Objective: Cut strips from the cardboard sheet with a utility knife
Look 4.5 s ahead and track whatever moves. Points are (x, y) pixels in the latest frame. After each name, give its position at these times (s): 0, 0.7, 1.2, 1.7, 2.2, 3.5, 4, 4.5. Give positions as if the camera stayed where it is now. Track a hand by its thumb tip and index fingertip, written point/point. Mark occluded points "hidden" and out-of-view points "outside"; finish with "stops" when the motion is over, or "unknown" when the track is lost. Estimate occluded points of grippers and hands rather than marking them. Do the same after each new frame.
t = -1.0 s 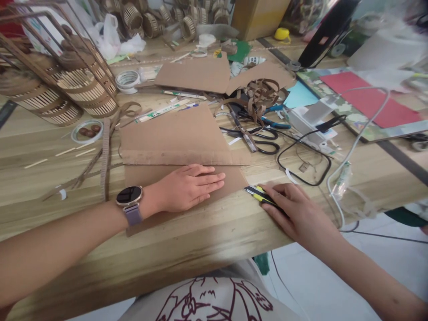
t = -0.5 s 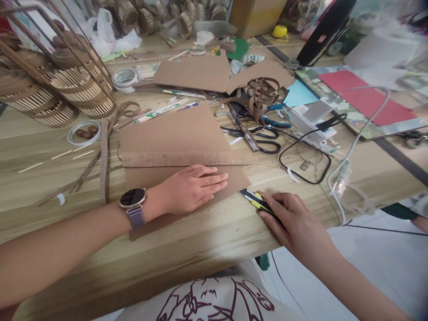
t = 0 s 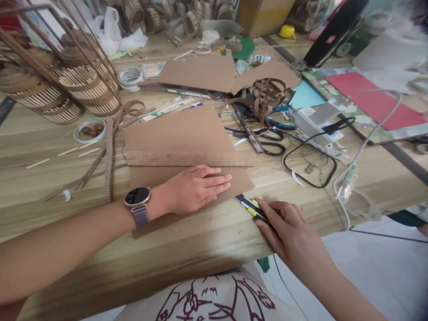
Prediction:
black and yellow utility knife: (252, 207) (241, 210) (228, 220) (221, 221) (216, 219) (218, 221) (200, 230) (186, 235)
left hand: (217, 195)/(230, 186) (216, 196)/(230, 185) (216, 195)/(230, 183) (217, 193)/(230, 183) (219, 193)/(232, 182) (190, 195)/(205, 184) stops
right hand: (258, 218)/(251, 195) (247, 222)/(242, 203) (232, 229)/(230, 208) (224, 230)/(224, 209) (220, 230)/(219, 210) (220, 231)/(219, 210) (204, 241)/(206, 217) (193, 248)/(194, 224)

